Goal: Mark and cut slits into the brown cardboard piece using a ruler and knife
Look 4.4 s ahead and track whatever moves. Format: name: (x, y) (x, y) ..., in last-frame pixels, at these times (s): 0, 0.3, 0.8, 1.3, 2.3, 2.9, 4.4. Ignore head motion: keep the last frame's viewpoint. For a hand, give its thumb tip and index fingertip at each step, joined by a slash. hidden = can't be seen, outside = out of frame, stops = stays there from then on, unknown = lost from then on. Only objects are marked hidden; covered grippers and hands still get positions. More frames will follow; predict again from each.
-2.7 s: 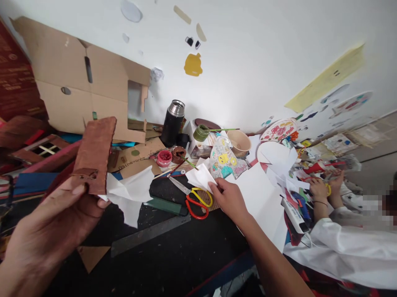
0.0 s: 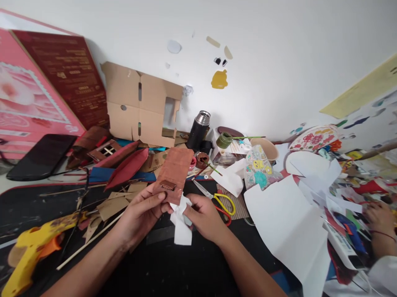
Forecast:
brown painted cardboard piece: (174, 174) (164, 166) (174, 171) (176, 175) (174, 174) (185, 174) (177, 175)
white tissue: (181, 221) (193, 207) (194, 199) (190, 199) (197, 200) (185, 194) (192, 199)
left hand: (168, 195)/(171, 192) (166, 186)/(163, 186) (173, 190)/(173, 191) (178, 195)/(176, 194) (176, 192)/(175, 189) (179, 202)/(182, 201) (176, 196)/(178, 192)
right hand: (175, 206)/(180, 214) (193, 197)/(199, 209) (195, 189)/(200, 200) (188, 189)/(192, 198) (195, 190)/(198, 191) (183, 188)/(181, 187) (191, 191)/(188, 187)

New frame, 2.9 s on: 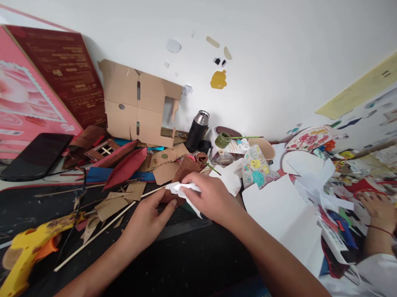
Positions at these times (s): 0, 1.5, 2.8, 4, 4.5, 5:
brown painted cardboard piece: (184, 173) (176, 175) (181, 179) stops
white tissue: (185, 193) (191, 198) (203, 191) (217, 177) (224, 172) (223, 173)
left hand: (179, 201)/(181, 200) (176, 195)/(177, 192) (183, 201)/(178, 199) (185, 203)/(180, 200) (185, 205)/(182, 197) (183, 203)/(179, 200)
right hand: (183, 188)/(181, 186) (190, 191)/(188, 187) (204, 183)/(203, 180) (222, 176)/(221, 171) (232, 170)/(230, 166) (231, 169)/(231, 163)

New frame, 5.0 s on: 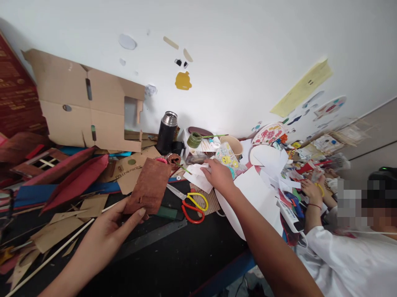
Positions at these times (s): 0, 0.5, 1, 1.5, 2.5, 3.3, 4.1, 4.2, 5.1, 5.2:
brown painted cardboard piece: (149, 186) (146, 185) (147, 183) (153, 191) (155, 185) (156, 185) (137, 186) (135, 186) stops
left hand: (149, 210)/(148, 207) (142, 205)/(143, 209) (143, 205)/(145, 206) (153, 206)/(152, 204) (145, 203)/(143, 201) (152, 212)/(156, 205) (136, 196)/(134, 203) (135, 195)/(134, 201) (136, 199)/(134, 194) (135, 200)/(133, 195)
right hand: (204, 168)/(205, 162) (188, 182)/(187, 185) (160, 173)/(166, 187) (165, 181)/(169, 193) (168, 182)/(171, 193) (176, 174)/(172, 182) (165, 182)/(163, 190) (159, 187)/(161, 194) (158, 187)/(158, 199) (162, 183)/(162, 196)

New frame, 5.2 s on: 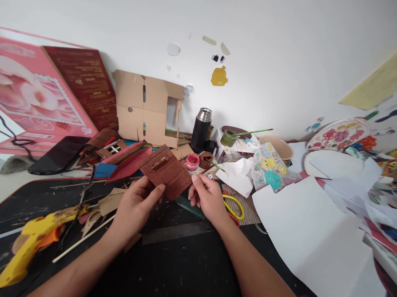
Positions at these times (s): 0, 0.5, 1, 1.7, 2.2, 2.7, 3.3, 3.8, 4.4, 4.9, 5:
brown painted cardboard piece: (166, 172) (172, 173) (172, 174) (176, 174) (181, 172) (181, 171) (176, 171) (156, 158) (165, 170) (178, 189) (178, 189)
dark green utility knife: (189, 207) (189, 207) (189, 207) (189, 207) (189, 207) (189, 207) (189, 207) (189, 207) (200, 203) (211, 209) (212, 208)
left hand: (166, 184)/(166, 182) (164, 180)/(168, 177) (167, 182)/(166, 192) (168, 180)/(171, 187) (173, 185)/(169, 194) (172, 183)/(169, 194) (170, 182)/(168, 194) (149, 171)/(150, 180) (159, 182)/(160, 181) (171, 195)/(170, 178) (170, 196)/(171, 180)
right hand: (192, 174)/(191, 189) (189, 176)/(189, 185) (187, 178)/(187, 188) (189, 176)/(188, 188) (192, 175)/(192, 188) (191, 175)/(190, 186) (189, 178)/(189, 187) (182, 201)/(186, 192) (198, 196)/(198, 200) (210, 199)/(203, 204) (211, 199)/(204, 205)

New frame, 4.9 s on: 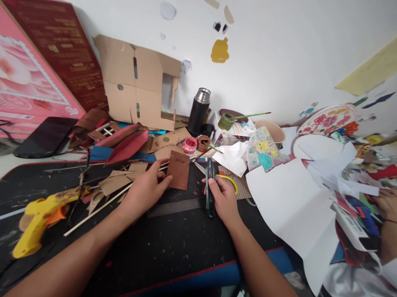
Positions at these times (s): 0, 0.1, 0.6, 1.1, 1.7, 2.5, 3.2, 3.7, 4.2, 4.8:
dark green utility knife: (210, 186) (210, 186) (210, 186) (209, 186) (197, 185) (194, 178) (199, 179) (194, 182) (199, 179) (192, 176)
metal ruler: (177, 207) (177, 207) (177, 207) (184, 204) (178, 207) (170, 199) (170, 199) (165, 202) (174, 191) (175, 190)
left hand: (171, 175)/(170, 160) (171, 176)/(170, 162) (181, 213)/(180, 198) (176, 209)/(177, 201) (163, 207)/(163, 207) (156, 196)/(167, 183) (155, 196)/(167, 181) (148, 200)/(155, 193) (160, 185)/(164, 189) (164, 191)/(168, 186)
right hand: (209, 178)/(202, 183) (210, 178)/(203, 184) (209, 179)/(203, 186) (208, 180)/(202, 187) (195, 176)/(196, 187) (190, 171)/(190, 180) (195, 169)/(194, 178) (190, 175)/(190, 184) (197, 171)/(195, 180) (191, 171)/(190, 181)

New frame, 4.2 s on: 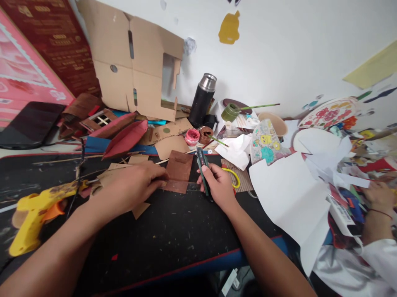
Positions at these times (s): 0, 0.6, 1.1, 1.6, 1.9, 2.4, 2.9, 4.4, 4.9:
dark green utility knife: (204, 173) (197, 169) (197, 169) (202, 166) (200, 167) (198, 168) (196, 168) stops
right hand: (202, 165)/(199, 174) (196, 165)/(195, 175) (196, 167)/(194, 176) (201, 164)/(198, 173) (198, 167)/(197, 176) (197, 168)/(196, 178) (197, 169)/(196, 179) stops

